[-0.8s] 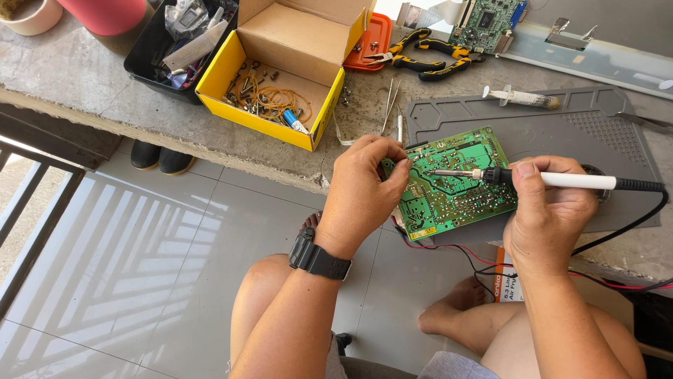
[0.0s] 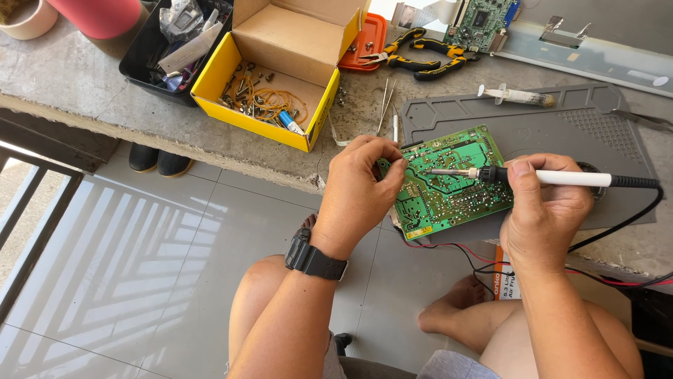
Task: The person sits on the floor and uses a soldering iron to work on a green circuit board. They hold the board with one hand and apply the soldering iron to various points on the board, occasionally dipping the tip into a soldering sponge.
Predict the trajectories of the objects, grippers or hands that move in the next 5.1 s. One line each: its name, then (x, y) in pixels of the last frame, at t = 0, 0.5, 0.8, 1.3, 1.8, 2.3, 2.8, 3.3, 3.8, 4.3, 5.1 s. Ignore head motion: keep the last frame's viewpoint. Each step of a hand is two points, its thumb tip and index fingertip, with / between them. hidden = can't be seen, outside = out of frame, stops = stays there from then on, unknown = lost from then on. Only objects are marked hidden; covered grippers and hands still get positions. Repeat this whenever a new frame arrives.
white and black soldering iron: (545, 177) (604, 203) (583, 223) (550, 224) (545, 207) (569, 185) (613, 189) (625, 201) (619, 213) (607, 214) (636, 219)
thin piece of solder wire: (410, 165) (384, 145) (427, 176) (478, 202) (464, 193) (349, 146) (362, 147) (374, 156) (382, 152) (369, 145) (391, 135)
left hand: (400, 164)/(400, 167) (382, 153)/(378, 149) (422, 183)/(420, 179) (467, 208)/(466, 210) (451, 197)/(450, 201) (330, 145)/(334, 158) (358, 154)/(358, 159) (371, 158)/(360, 164) (380, 157)/(370, 155) (367, 150)/(362, 150) (395, 143)/(394, 143)
right hand: (522, 163)/(523, 168) (577, 190)/(587, 177) (539, 206)/(558, 189) (489, 217)/(517, 196) (482, 196)/(519, 181) (530, 172)/(554, 163) (585, 187)/(609, 161) (601, 191)/(611, 177) (610, 204)/(600, 197) (597, 204)/(588, 202) (627, 209)/(618, 207)

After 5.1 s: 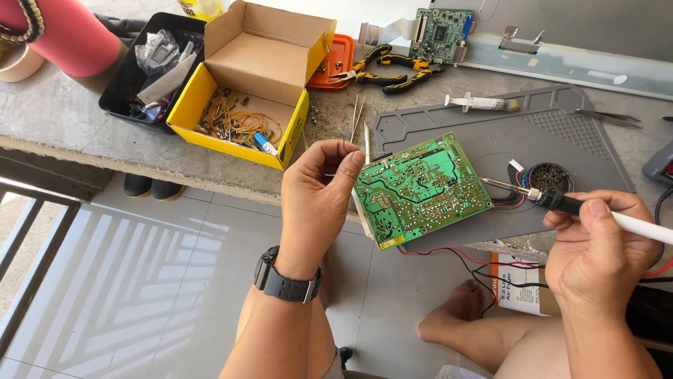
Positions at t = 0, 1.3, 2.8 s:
white and black soldering iron: (602, 214) (582, 210) (578, 250)
thin piece of solder wire: (355, 147) (332, 144) hidden
left hand: (360, 155)/(359, 155) (344, 156)/(343, 153) (355, 160)/(353, 155)
right hand: (592, 205)/(585, 204) (584, 210)/(572, 207) (569, 244)/(585, 214)

